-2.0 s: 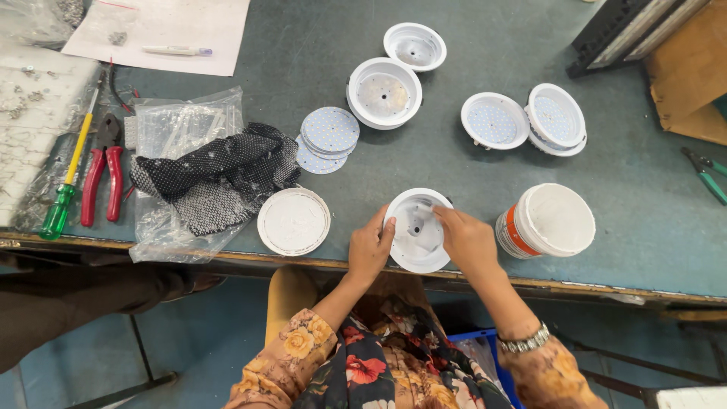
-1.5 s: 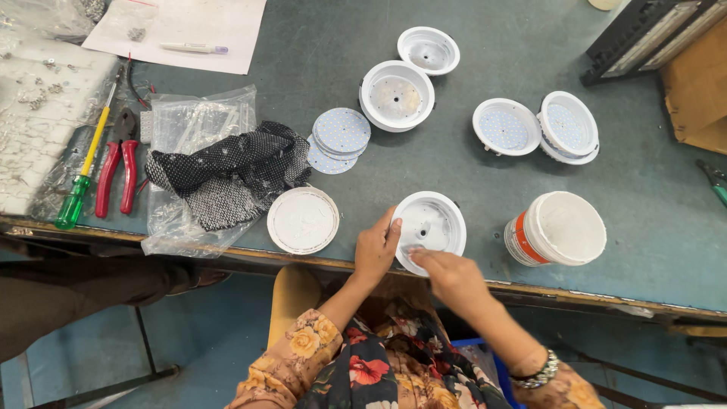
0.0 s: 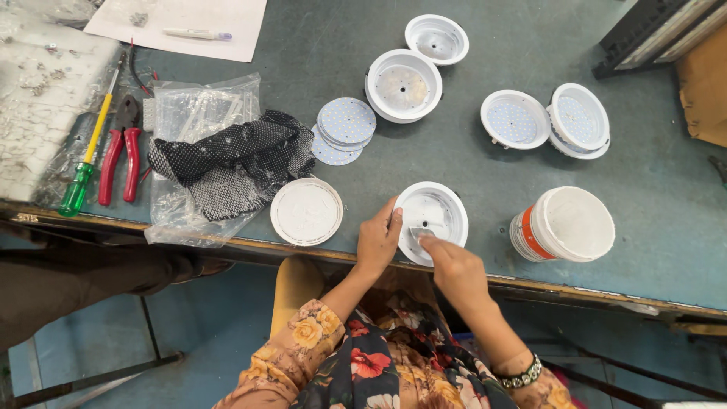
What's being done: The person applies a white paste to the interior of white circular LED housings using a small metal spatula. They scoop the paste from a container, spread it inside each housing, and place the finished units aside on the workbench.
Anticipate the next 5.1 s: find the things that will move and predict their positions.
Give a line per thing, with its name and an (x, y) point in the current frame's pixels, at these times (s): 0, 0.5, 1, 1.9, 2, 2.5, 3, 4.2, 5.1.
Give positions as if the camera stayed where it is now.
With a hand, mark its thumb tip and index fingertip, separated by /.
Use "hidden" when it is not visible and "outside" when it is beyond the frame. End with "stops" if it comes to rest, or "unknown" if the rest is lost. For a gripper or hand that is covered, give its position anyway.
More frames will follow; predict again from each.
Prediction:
small metal spatula: (421, 235) (569, 213) (604, 204) (601, 221) (603, 223) (588, 217) (601, 221) (529, 245) (506, 263)
white circular LED housing: (429, 224) (437, 204) stops
round LED board: (346, 120) (346, 120) (359, 114) (512, 216) (529, 238) (551, 246) (556, 243) (523, 231) (520, 240)
left hand: (399, 208)/(401, 192) (407, 200)/(393, 185) (371, 134)/(340, 91) (482, 204)/(495, 193) (495, 214)/(514, 218) (511, 222)/(528, 234) (519, 221)/(534, 229) (464, 205)/(492, 189) (465, 228)/(482, 187)
right hand: (436, 250)/(423, 240) (575, 219)/(582, 214) (612, 205)/(608, 194) (602, 219)/(590, 215) (605, 219)/(592, 215) (587, 215)/(583, 209) (601, 217)/(598, 208) (553, 266)/(552, 253) (539, 284)/(529, 276)

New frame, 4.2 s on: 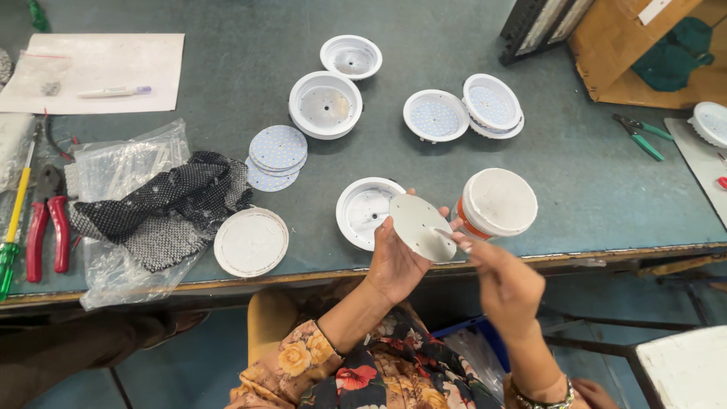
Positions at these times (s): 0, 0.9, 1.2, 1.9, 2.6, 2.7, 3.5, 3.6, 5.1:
small metal spatula: (452, 237) (427, 259) (438, 246) (427, 230) (402, 250) (403, 253) (408, 274) (417, 280) (421, 236)
round LED board: (423, 227) (408, 237) (411, 240) (400, 250) (393, 244) (391, 243) (387, 242) (385, 242) (379, 246)
left hand: (386, 212)/(415, 190) (379, 235)/(401, 191) (381, 238)/(405, 193) (376, 259)/(400, 197) (378, 257)/(392, 198) (373, 256)/(390, 197) (369, 258)/(387, 197) (369, 259)/(384, 199) (348, 250)/(384, 203)
right hand: (478, 253)/(473, 241) (460, 273)/(447, 267) (469, 259)/(459, 250) (457, 240)/(448, 229) (422, 263)/(415, 253) (429, 264)/(422, 259) (436, 283)/(425, 274) (444, 281)/(435, 273) (449, 246)/(442, 235)

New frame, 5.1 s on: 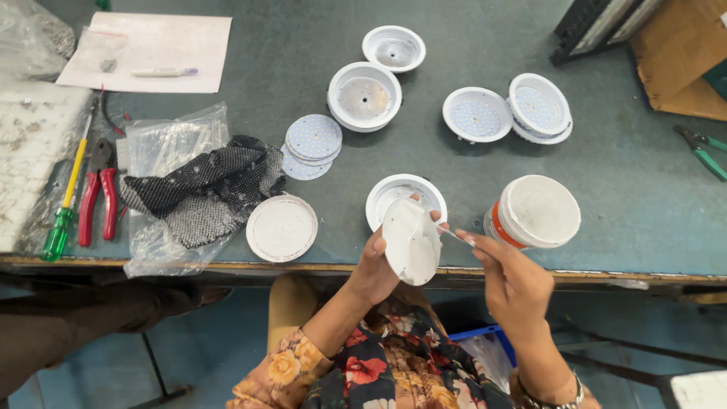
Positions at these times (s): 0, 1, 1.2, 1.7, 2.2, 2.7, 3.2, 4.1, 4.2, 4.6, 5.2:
small metal spatula: (454, 235) (448, 248) (426, 229) (430, 257) (434, 233) (456, 233) (432, 244) (505, 254) (496, 250) (428, 209) (427, 208)
round LED board: (411, 241) (384, 229) (397, 240) (397, 230) (395, 225) (392, 223) (393, 223) (410, 215) (410, 215) (399, 212) (406, 213)
left hand: (380, 242)/(419, 198) (354, 231)/(386, 187) (370, 244)/(404, 194) (378, 241)/(395, 186) (356, 220)/(400, 182) (362, 227)/(396, 176) (368, 233)/(393, 177) (375, 199)/(365, 179) (373, 208)/(363, 186) (374, 207)/(369, 193) (378, 212)/(372, 194)
right hand: (484, 248)/(477, 236) (467, 265)/(460, 251) (457, 244)/(445, 232) (458, 276)/(445, 264) (464, 251)/(450, 241) (481, 248)/(476, 241) (462, 260)/(450, 251) (530, 263)/(524, 250) (519, 256)/(514, 244) (441, 208)/(436, 202) (441, 206)/(436, 201)

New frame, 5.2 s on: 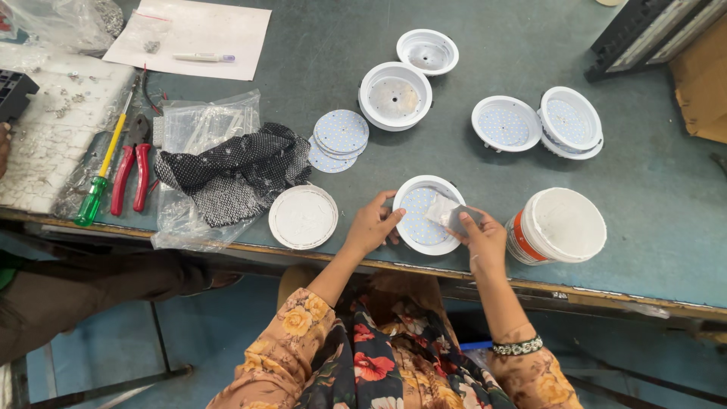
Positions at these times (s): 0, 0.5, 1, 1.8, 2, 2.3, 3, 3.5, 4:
small metal spatula: (451, 214) (518, 196) (489, 252) (510, 262) (511, 269) (506, 269) stops
black and white mesh cloth: (235, 173) (235, 173) (235, 173) (410, 137) (387, 154) (391, 159) stops
left hand: (403, 213)/(398, 195) (399, 211)/(393, 197) (255, 157)/(220, 126) (408, 147)/(423, 143) (410, 189)/(423, 173) (425, 229)/(427, 203) (423, 211)/(429, 211) (423, 203)/(430, 203) (428, 189)/(434, 190)
right hand: (466, 213)/(461, 207) (538, 203)/(533, 191) (506, 255)/(502, 245) (532, 266)/(525, 254) (532, 273)/(524, 260) (528, 272)/(520, 261) stops

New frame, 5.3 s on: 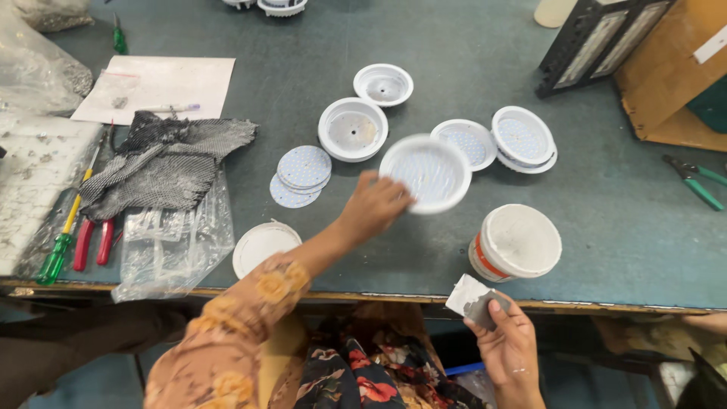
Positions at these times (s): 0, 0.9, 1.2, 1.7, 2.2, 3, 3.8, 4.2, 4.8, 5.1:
small metal spatula: (476, 302) (491, 296) (580, 257) (519, 243) (527, 253) (552, 220) (366, 226) (364, 243) (375, 234) (380, 255)
white circular LED housing: (425, 174) (455, 141) stops
white circular LED housing: (352, 127) (354, 134) (376, 176) (377, 223) (377, 223) (377, 223) (377, 233) (371, 237) stops
round LED board: (425, 176) (454, 143) stops
left hand: (400, 210)/(410, 203) (354, 159)/(360, 152) (360, 205)/(373, 198) (455, 296)/(453, 247) (477, 296)/(476, 247) (342, 216)/(330, 200) (350, 230)/(343, 217) (340, 226)/(340, 213) (347, 230)/(343, 216) (345, 229)/(340, 216)
right hand: (497, 304)/(486, 290) (513, 300)/(503, 286) (598, 264)/(596, 252) (514, 235)/(513, 231) (525, 247)/(523, 238) (557, 220)/(563, 212) (384, 236)/(371, 226) (378, 249)/(367, 240) (397, 229)/(377, 228) (395, 262)/(386, 255)

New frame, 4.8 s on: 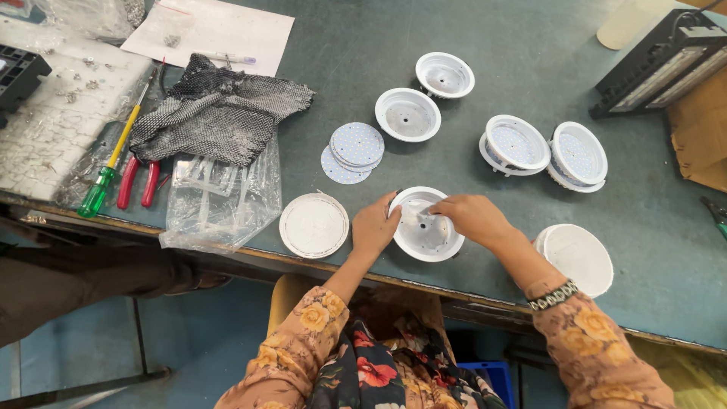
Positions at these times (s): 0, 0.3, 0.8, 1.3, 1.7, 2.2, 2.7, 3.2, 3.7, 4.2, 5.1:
small metal spatula: (428, 216) (431, 238) (415, 203) (422, 240) (473, 223) (475, 230) (448, 250) (455, 224) (450, 261) (624, 261) (592, 262)
white circular LED housing: (426, 224) (424, 222) (422, 221) (427, 221) (429, 217) (442, 235) (446, 239) (446, 234) (445, 233) (442, 218) (442, 218)
round LED board: (357, 144) (357, 144) (357, 144) (357, 144) (357, 144) (357, 144) (357, 144) (357, 144) (357, 144) (362, 136) (512, 280)
left hand: (400, 208)/(395, 193) (398, 206)/(393, 193) (395, 198)/(394, 191) (394, 199)/(396, 192) (406, 236)/(389, 210) (424, 217)/(415, 208) (424, 222)/(423, 208) (424, 219)/(423, 205) (422, 216)/(420, 203) (391, 157)/(369, 111) (502, 258)/(515, 262)
right hand: (453, 215)/(432, 211) (447, 247)/(437, 239) (418, 207)/(417, 200) (445, 247)/(422, 244) (473, 226)/(473, 216) (475, 231)/(475, 220) (457, 264)/(449, 249) (472, 236)/(457, 225) (463, 267)/(455, 255) (636, 266)/(639, 254) (591, 257)/(587, 249)

